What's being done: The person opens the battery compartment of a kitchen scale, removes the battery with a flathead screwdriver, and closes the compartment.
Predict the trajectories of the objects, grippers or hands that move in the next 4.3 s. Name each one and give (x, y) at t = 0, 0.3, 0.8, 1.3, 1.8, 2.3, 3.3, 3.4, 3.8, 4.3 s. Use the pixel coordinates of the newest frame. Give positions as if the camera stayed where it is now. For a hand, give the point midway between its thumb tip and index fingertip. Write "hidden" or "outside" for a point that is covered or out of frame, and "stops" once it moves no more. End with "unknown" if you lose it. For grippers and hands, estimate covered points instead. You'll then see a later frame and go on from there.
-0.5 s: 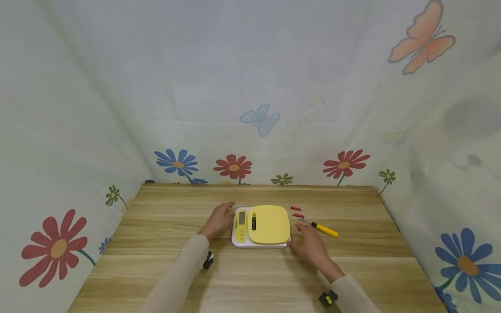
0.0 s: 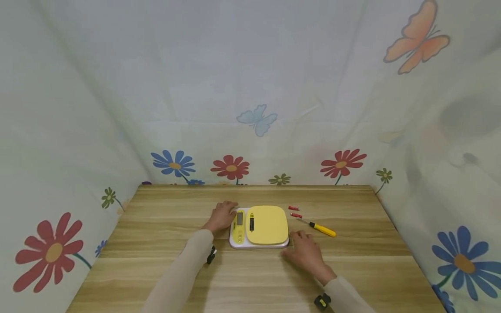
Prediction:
left hand: (234, 206) (235, 207) (234, 208) (233, 210) (231, 212) (228, 216) (227, 233) (227, 235) (227, 240) (229, 245)
right hand: (280, 241) (278, 240) (277, 238) (278, 237) (279, 235) (280, 232) (281, 225) (281, 224) (280, 219) (276, 215)

